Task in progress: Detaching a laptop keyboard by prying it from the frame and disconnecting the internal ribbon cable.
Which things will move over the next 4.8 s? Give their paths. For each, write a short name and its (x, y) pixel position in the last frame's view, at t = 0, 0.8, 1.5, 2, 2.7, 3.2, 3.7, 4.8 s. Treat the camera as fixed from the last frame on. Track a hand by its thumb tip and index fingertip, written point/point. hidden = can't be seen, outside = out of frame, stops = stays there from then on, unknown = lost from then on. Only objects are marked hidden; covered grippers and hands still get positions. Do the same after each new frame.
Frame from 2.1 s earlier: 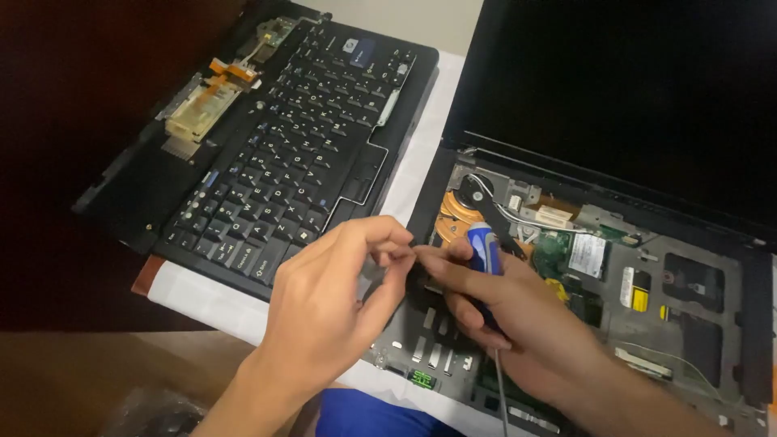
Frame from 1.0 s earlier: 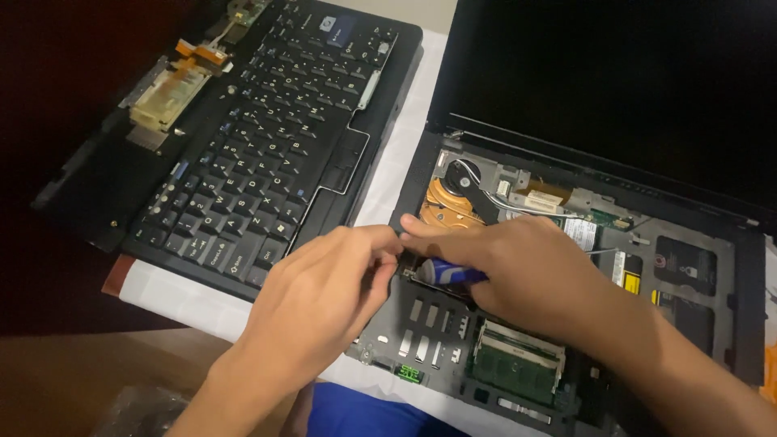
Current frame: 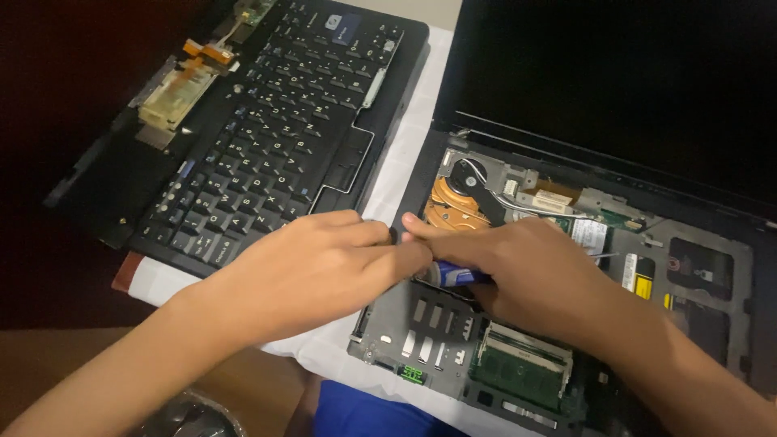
left hand: (356, 247)/(417, 243) (367, 253)/(411, 256) (404, 262)/(417, 273) (379, 252)/(418, 255) (365, 256)/(427, 255) (369, 270)/(398, 256) (403, 263)/(412, 249) (387, 265)/(421, 253)
right hand: (491, 281)/(404, 245) (481, 284)/(414, 256) (471, 285)/(404, 241) (471, 288)/(427, 273) (482, 282)/(424, 267) (474, 286)/(412, 246) (498, 275)/(413, 247) (480, 278)/(433, 266)

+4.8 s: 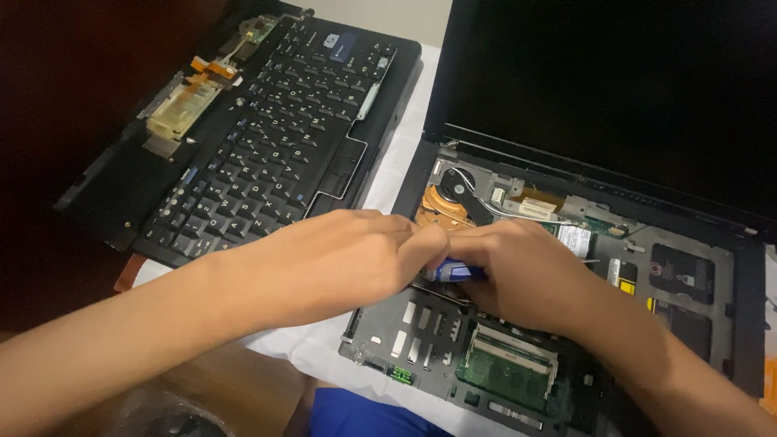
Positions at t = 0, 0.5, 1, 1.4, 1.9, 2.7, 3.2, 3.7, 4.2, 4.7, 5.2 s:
left hand: (379, 268)/(410, 257) (370, 261)/(409, 257) (364, 280)/(405, 255) (362, 280)/(396, 261) (345, 264)/(415, 249) (350, 262)/(419, 259) (359, 269)/(409, 248) (354, 285)/(398, 272) (368, 277)/(369, 257) (447, 312)/(449, 247) (373, 269)/(386, 268)
right hand: (470, 282)/(424, 270) (474, 281)/(416, 266) (472, 286)/(399, 245) (473, 287)/(398, 249) (468, 284)/(417, 257) (467, 288)/(398, 233) (473, 286)/(399, 246) (495, 280)/(403, 246) (491, 274)/(403, 245) (459, 287)/(427, 271) (495, 273)/(403, 242)

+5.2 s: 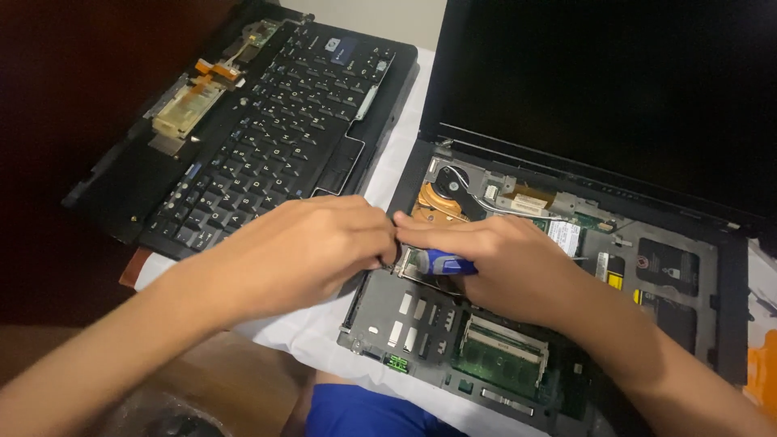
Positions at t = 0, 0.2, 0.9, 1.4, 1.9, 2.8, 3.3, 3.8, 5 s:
left hand: (370, 260)/(383, 260) (341, 263)/(377, 267) (351, 240)/(382, 248) (350, 238)/(401, 252) (340, 232)/(414, 248) (352, 251)/(380, 261) (355, 244)/(377, 256) (384, 250)/(391, 255) (330, 263)/(369, 268)
right hand: (487, 266)/(399, 236) (487, 264)/(400, 237) (486, 274)/(395, 242) (471, 279)/(427, 273) (469, 282)/(414, 262) (481, 270)/(401, 252) (460, 277)/(406, 251) (466, 274)/(394, 225) (481, 271)/(403, 250)

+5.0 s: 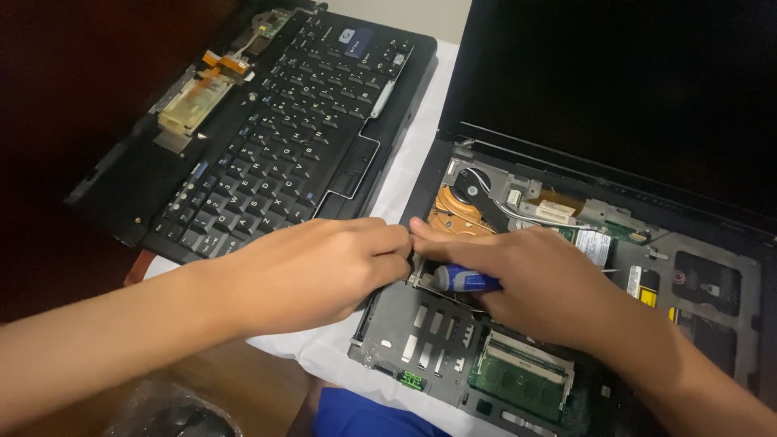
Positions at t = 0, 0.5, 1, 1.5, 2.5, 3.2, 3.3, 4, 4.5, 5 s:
blue and grey screwdriver: (471, 279) (471, 280) (470, 280) (377, 193) (378, 195) (401, 210) (408, 216) (393, 227) (403, 232) (398, 238)
left hand: (341, 270)/(382, 277) (346, 274)/(382, 283) (468, 311)/(441, 274) (319, 164)/(338, 135) (356, 157)/(380, 113) (392, 175)/(431, 134) (406, 185)/(451, 142) (377, 195)/(422, 171) (397, 194)/(432, 174) (382, 189)/(433, 163)
right hand: (502, 283)/(419, 257) (506, 283)/(412, 245) (471, 296)/(428, 268) (455, 272)/(412, 212) (456, 277)/(400, 256) (457, 282)/(398, 261) (458, 281)/(400, 262) (454, 285)/(404, 268) (459, 285)/(407, 264) (454, 281)/(405, 267)

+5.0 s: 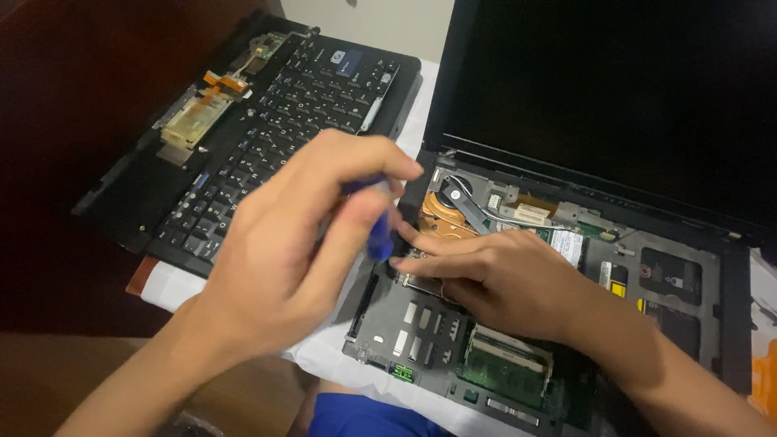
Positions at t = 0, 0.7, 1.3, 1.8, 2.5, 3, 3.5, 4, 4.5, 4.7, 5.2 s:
blue and grey screwdriver: (380, 233) (390, 255) (406, 249) (392, 252) (391, 232) (392, 227) (394, 265) (409, 265) (394, 282) (394, 275) (407, 297)
left hand: (366, 192)/(409, 170) (387, 281)/(380, 262) (395, 263)/(392, 247) (388, 266)/(387, 258) (376, 255)/(396, 264) (387, 273)/(396, 253) (366, 252)/(391, 263) (380, 249)/(414, 251) (359, 263)/(403, 270) (369, 268)/(406, 266) (374, 257)/(401, 276)
right hand: (438, 281)/(393, 269) (460, 278)/(406, 272) (458, 277)/(401, 270) (461, 280)/(404, 270) (458, 277)/(401, 270) (452, 276)/(405, 269) (466, 275)/(403, 266) (457, 276)/(425, 276) (457, 273)/(397, 261) (457, 274)/(410, 278) (449, 274)/(400, 246)

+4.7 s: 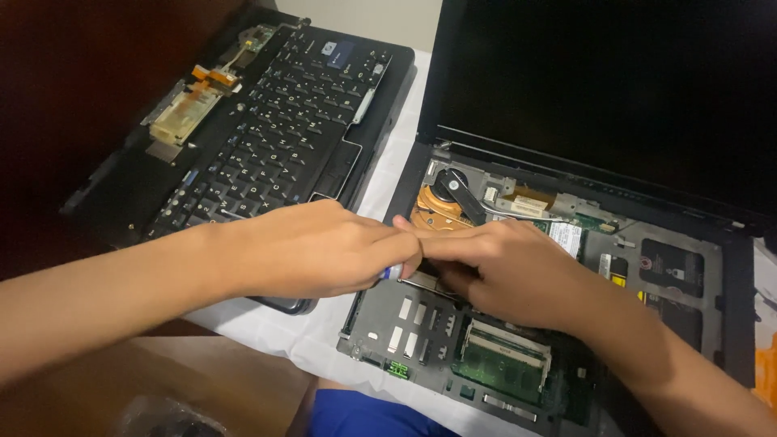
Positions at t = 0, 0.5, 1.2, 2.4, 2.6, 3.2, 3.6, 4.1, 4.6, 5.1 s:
blue and grey screwdriver: (388, 272) (402, 294) (381, 271) (379, 163) (354, 158) (365, 177) (376, 199) (367, 217) (373, 216) (387, 206)
left hand: (363, 265)/(401, 262) (368, 253)/(396, 273) (353, 254)/(398, 250) (434, 137)/(427, 140) (391, 126)/(389, 134) (403, 165)/(408, 166) (445, 228)/(439, 107) (397, 208)/(440, 161) (391, 182)/(421, 137) (413, 242)/(438, 195)
right hand: (453, 270)/(405, 274) (445, 269)/(394, 242) (455, 272)/(405, 261) (447, 279)/(399, 264) (441, 272)/(376, 257) (438, 282)/(390, 265) (441, 283)/(387, 264) (429, 272)/(391, 249) (365, 246)/(375, 204) (369, 256)/(358, 211)

